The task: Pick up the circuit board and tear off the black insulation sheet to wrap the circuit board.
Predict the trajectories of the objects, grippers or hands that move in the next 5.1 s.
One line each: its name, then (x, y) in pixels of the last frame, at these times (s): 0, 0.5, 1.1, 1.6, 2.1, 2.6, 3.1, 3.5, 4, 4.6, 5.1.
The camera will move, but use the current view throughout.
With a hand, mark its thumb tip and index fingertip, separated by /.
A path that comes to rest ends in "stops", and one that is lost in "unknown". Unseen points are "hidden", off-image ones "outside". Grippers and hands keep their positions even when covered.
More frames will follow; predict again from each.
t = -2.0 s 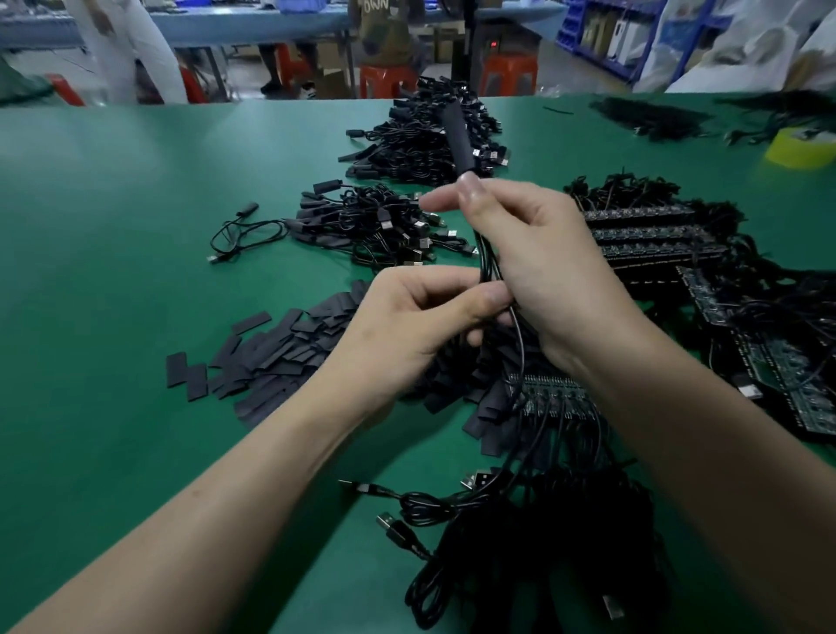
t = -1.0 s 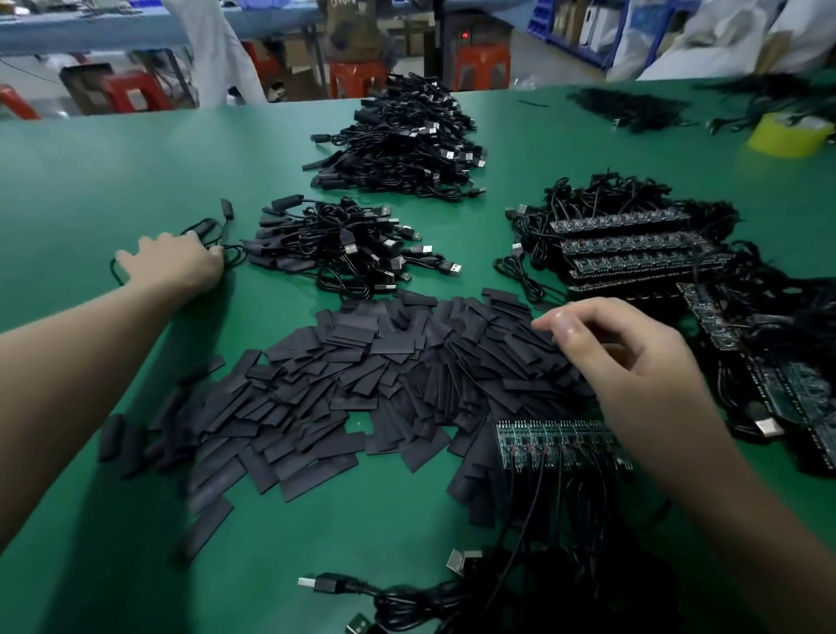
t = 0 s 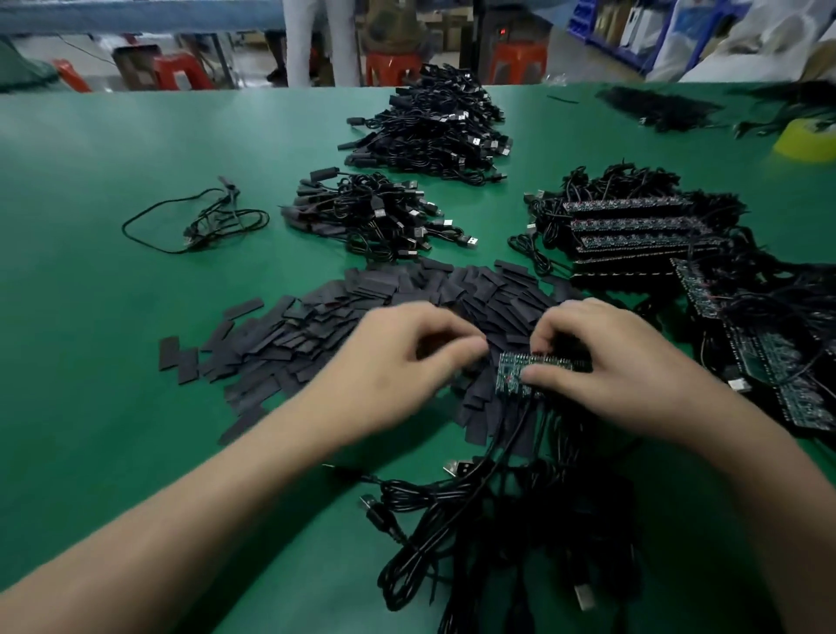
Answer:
circuit board strip with attached cables: (533, 371) (517, 364) (517, 366) (525, 374) (525, 374) hidden hidden hidden hidden hidden hidden
small circuit board with USB cable: hidden hidden (481, 379) (400, 301) (590, 109) (458, 300) (451, 321) (456, 322) (449, 338) (460, 355) (457, 371)
black insulation sleeve: hidden hidden hidden hidden hidden hidden (441, 345) (432, 348) (419, 335) (433, 354) (435, 370)
left hand: (486, 344)/(487, 340) (501, 382)/(488, 380) (483, 384)/(485, 387) (411, 299)/(409, 313) (382, 315)/(379, 293) (379, 312)/(380, 309) (428, 345)/(438, 336) (439, 359)/(434, 329) (423, 341)/(423, 317) (434, 364)/(434, 333) (435, 377)/(437, 347)
right hand: (514, 373)/(534, 363) (492, 373)/(494, 375) (492, 380)/(496, 382) (485, 326)/(470, 315) (590, 105)/(564, 129) (469, 305)/(472, 323) (457, 326)/(452, 360) (457, 333)/(446, 355) (461, 337)/(472, 395) (465, 351)/(498, 401) (463, 364)/(491, 413)

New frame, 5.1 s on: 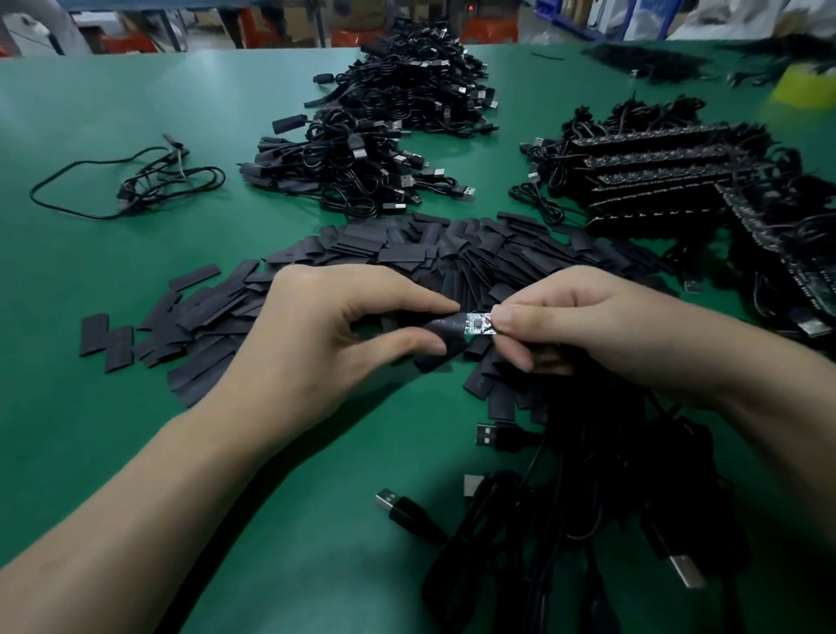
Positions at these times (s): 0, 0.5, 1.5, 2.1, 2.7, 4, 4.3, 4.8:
small circuit board with USB cable: (478, 324) (471, 321) (461, 304) (463, 309) (456, 281) (457, 292) stops
black insulation sleeve: (445, 329) (450, 322) (428, 305) (432, 312) (434, 278) (436, 268) stops
left hand: (446, 337)/(447, 300) (458, 332)/(460, 295) (442, 312)/(443, 281) (450, 320)/(454, 298) (406, 272)/(405, 268) (438, 286)/(416, 251) (462, 301)/(417, 245) (458, 306)/(419, 245)
right hand: (486, 314)/(527, 376) (474, 317)/(470, 362) (484, 301)/(476, 297) (477, 304)/(472, 300) (479, 293)/(476, 293) (464, 301)/(457, 312) (472, 297)/(458, 309) (470, 301)/(445, 295)

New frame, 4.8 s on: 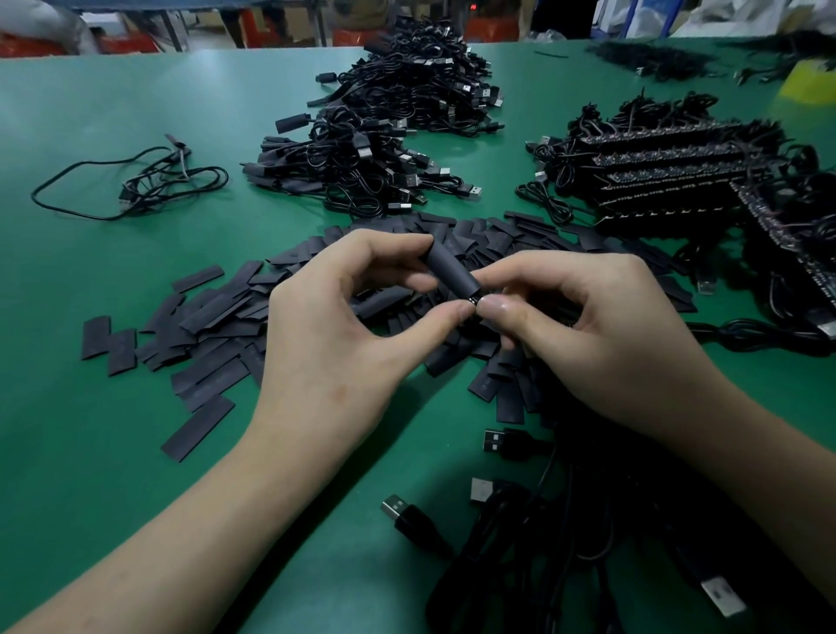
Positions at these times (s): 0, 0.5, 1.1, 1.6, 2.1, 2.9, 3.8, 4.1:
small circuit board with USB cable: (472, 295) (474, 286) (476, 286) (472, 284) (479, 279) (478, 312) (487, 293) (486, 294)
black insulation sleeve: (451, 269) (449, 260) (451, 265) (456, 277) (458, 278) (461, 317) (468, 315) (467, 313)
left hand: (469, 308)/(428, 245) (464, 298)/(429, 231) (469, 304)/(434, 241) (443, 274)/(433, 256) (428, 285)/(434, 256) (464, 321)/(468, 295) (455, 351)/(466, 302) (449, 343)/(462, 298)
right hand: (480, 303)/(456, 297) (484, 291)/(459, 287) (487, 290)/(465, 293) (489, 292)/(476, 281) (490, 288)/(483, 286) (484, 299)/(473, 308) (496, 286)/(478, 291) (497, 289)/(477, 292)

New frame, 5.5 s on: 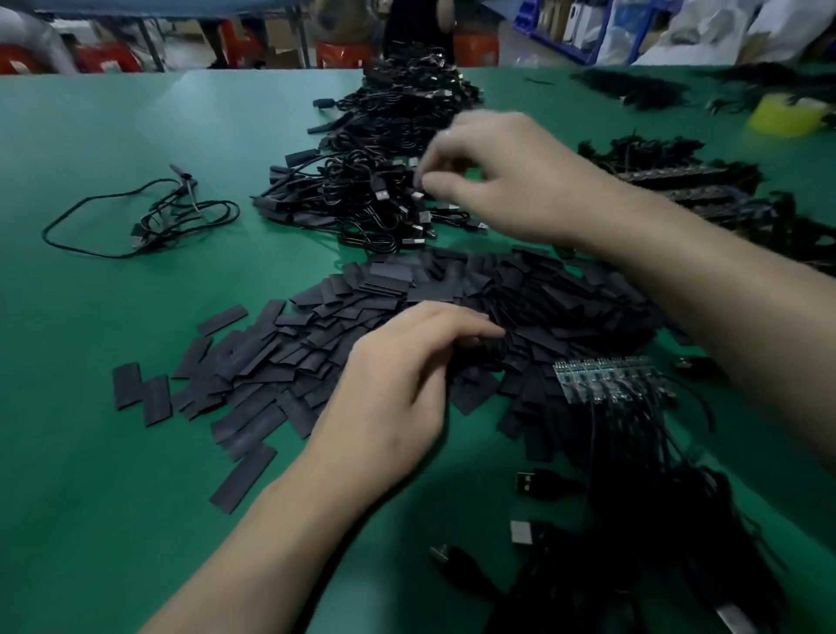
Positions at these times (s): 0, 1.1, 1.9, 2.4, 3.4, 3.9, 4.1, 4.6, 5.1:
circuit board strip with attached cables: (609, 382) (574, 357) (598, 371) hidden hidden hidden hidden (598, 391) hidden
small circuit board with USB cable: hidden hidden (533, 379) (479, 313) (491, 328) (484, 325) (489, 328) (520, 313) (524, 338)
black insulation sleeve: hidden hidden hidden hidden hidden hidden (465, 355) (471, 341) (474, 340)
left hand: (428, 355)/(491, 327) (545, 391)/(534, 377) (552, 387)/(544, 382) (480, 324)/(478, 326) (437, 360)/(442, 349) (437, 342)/(450, 334) (482, 360)/(495, 352) (485, 354)/(470, 325) (480, 352)/(469, 324)
right hand: (419, 175)/(419, 183) (539, 361)/(543, 361) (557, 380)/(564, 385) (477, 366)/(484, 389) (509, 330)/(530, 354) (491, 349)/(494, 361) (494, 351)/(503, 368) (545, 312)/(553, 368) (542, 333)/(584, 393)

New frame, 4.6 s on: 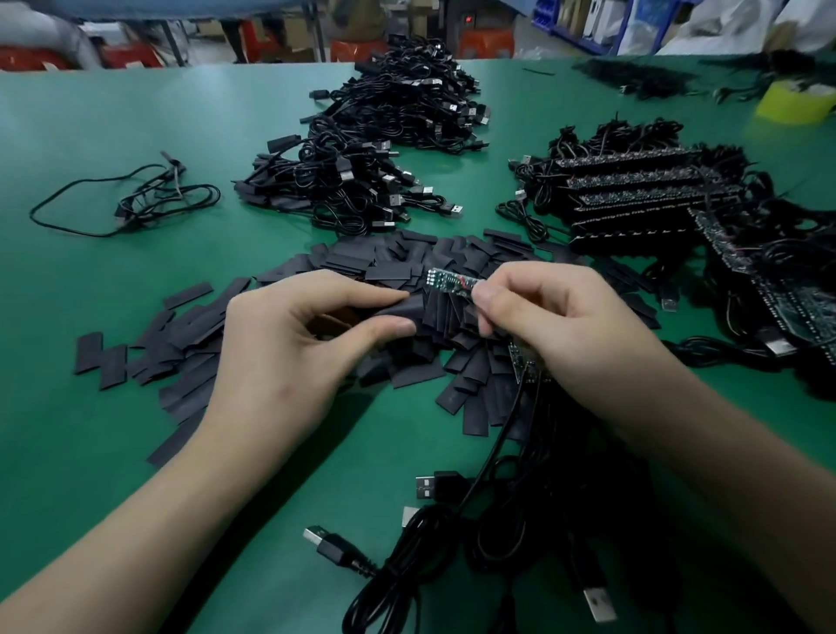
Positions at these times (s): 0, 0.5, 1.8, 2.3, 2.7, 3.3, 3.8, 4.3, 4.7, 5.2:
small circuit board with USB cable: (452, 282) (451, 307) (457, 340) (463, 340) (456, 326) (459, 335) (460, 317) (448, 324) (399, 293) (374, 97)
black insulation sleeve: (402, 310) (407, 310) (433, 344) (441, 343) (430, 331) (437, 336) (432, 302) (427, 299) (374, 274) (356, 96)
left hand: (413, 322)/(405, 295) (411, 321)/(403, 294) (437, 355)/(440, 317) (438, 350)/(449, 317) (427, 340)/(430, 303) (435, 342)/(435, 298) (444, 334)/(410, 278) (444, 334)/(415, 273) (393, 307)/(362, 274) (407, 309)/(385, 251)
right hand: (476, 281)/(485, 339) (471, 302)/(508, 362) (459, 334)/(497, 388) (464, 338)/(511, 389) (474, 319)/(473, 356) (462, 327)/(463, 362) (464, 311)/(462, 346) (455, 321)/(455, 347) (484, 352)/(487, 361) (445, 114)/(449, 131)

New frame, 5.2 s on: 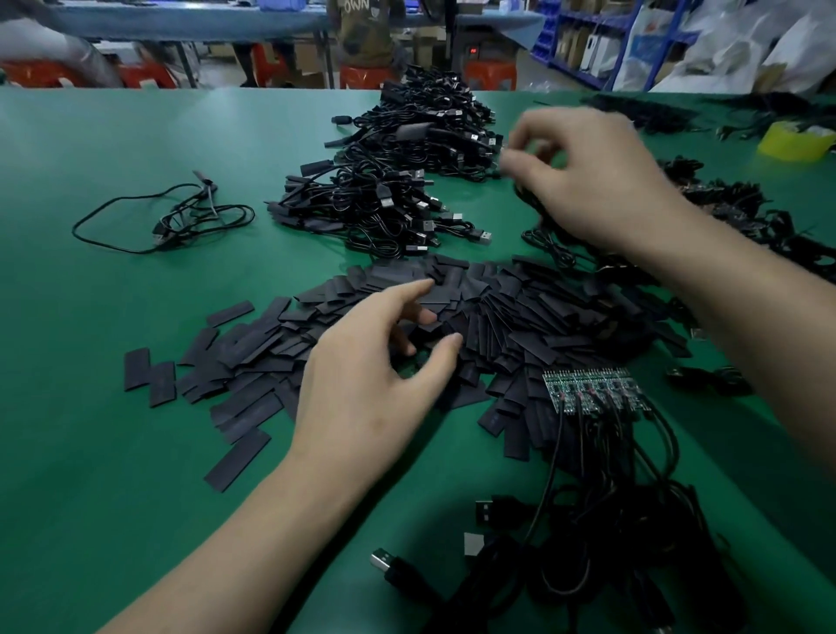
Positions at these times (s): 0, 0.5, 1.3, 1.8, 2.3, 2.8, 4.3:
circuit board strip with attached cables: (594, 391) (594, 391) (585, 357) (553, 366) (555, 378) (588, 390) hidden
small circuit board with USB cable: hidden hidden hidden hidden hidden (461, 314) (499, 318)
left hand: (459, 334)/(436, 278) (456, 343)/(458, 318) (514, 369)/(519, 359) (525, 387)/(516, 394) (526, 404)/(528, 410) (469, 318)/(468, 328) (496, 387)/(483, 339)
right hand: (496, 152)/(498, 167) (406, 161)/(403, 164) (569, 367)/(583, 342) (515, 380)/(518, 367) (533, 398)/(542, 389) (565, 336)/(541, 327) (494, 341)/(490, 364)

